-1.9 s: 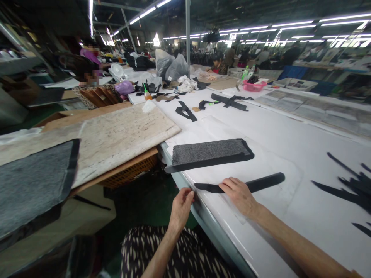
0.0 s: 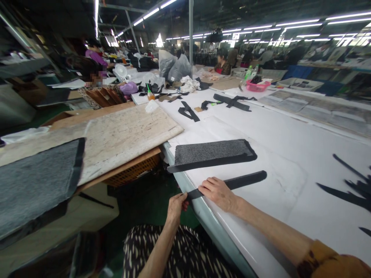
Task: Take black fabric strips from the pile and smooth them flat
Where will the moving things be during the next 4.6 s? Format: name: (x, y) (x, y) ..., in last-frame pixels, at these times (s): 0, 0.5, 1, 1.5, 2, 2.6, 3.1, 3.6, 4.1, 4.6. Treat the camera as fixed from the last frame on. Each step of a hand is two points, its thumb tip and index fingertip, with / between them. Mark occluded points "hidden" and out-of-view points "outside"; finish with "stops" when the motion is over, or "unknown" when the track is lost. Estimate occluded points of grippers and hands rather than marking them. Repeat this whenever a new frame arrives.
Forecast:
black fabric strip: (226, 185) (216, 189) (209, 192) (208, 194) (210, 195) (202, 202) (202, 200) (203, 198) (204, 199) (203, 201)
left hand: (189, 192)/(188, 200) (188, 193)/(187, 201) (186, 197)/(183, 205) (184, 198)/(182, 205) (184, 199)/(183, 206) (179, 209)/(179, 214) (178, 205)/(178, 208) (196, 197)/(198, 200) (198, 198)/(196, 209) (199, 198)/(194, 209)
right hand: (204, 191)/(203, 192) (217, 186)/(213, 188) (214, 186)/(211, 189) (216, 189)/(211, 191) (225, 187)/(219, 188) (212, 194)/(210, 196) (213, 193)/(211, 196) (212, 193)/(211, 196) (212, 193)/(211, 196) (217, 193)/(214, 196)

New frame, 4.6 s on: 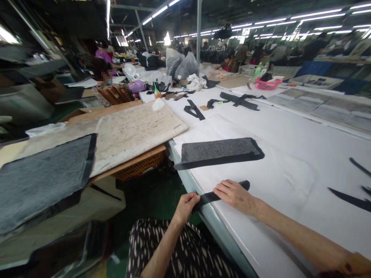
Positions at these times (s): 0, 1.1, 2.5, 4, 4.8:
black fabric strip: (205, 198) (197, 203) (196, 205) stops
left hand: (202, 195)/(197, 205) (191, 201)/(187, 210) (191, 203)/(187, 212) (193, 205)/(189, 215) (192, 206)/(188, 216)

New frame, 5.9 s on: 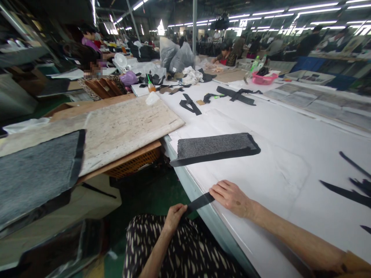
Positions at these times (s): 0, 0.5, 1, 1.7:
black fabric strip: (193, 205) (193, 205) (195, 211) (201, 204)
left hand: (188, 205)/(184, 214) (189, 205)/(184, 214) (192, 212)/(193, 208) (205, 195)/(201, 204)

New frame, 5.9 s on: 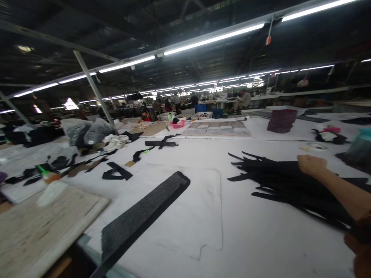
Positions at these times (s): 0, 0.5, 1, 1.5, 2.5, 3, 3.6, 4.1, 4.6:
black fabric strip: (148, 222) (148, 222) (148, 222) (148, 222) (154, 221) (188, 186) (214, 160) (177, 224) (178, 225)

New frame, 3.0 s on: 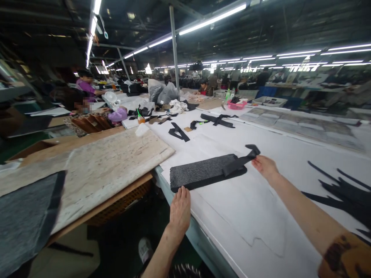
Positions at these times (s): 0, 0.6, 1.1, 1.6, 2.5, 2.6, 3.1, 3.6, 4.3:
black fabric strip: (248, 169) (289, 156) (235, 197) (235, 198) (236, 205) (238, 203) (235, 201) (234, 204) (225, 206)
left hand: (180, 201)/(187, 191) (181, 196)/(187, 192) (195, 190)/(201, 199) (192, 211)/(199, 202) (193, 221)/(195, 221) (193, 222)/(195, 221) (188, 219)/(196, 213) (182, 215)/(187, 217) (182, 219)/(182, 227)

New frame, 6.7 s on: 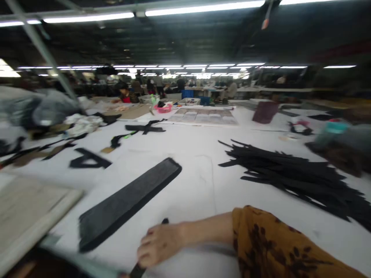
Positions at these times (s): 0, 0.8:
black fabric strip: (139, 269) outside
left hand: (144, 252)/(143, 254) outside
right hand: (152, 257)/(158, 252) (140, 277)/outside

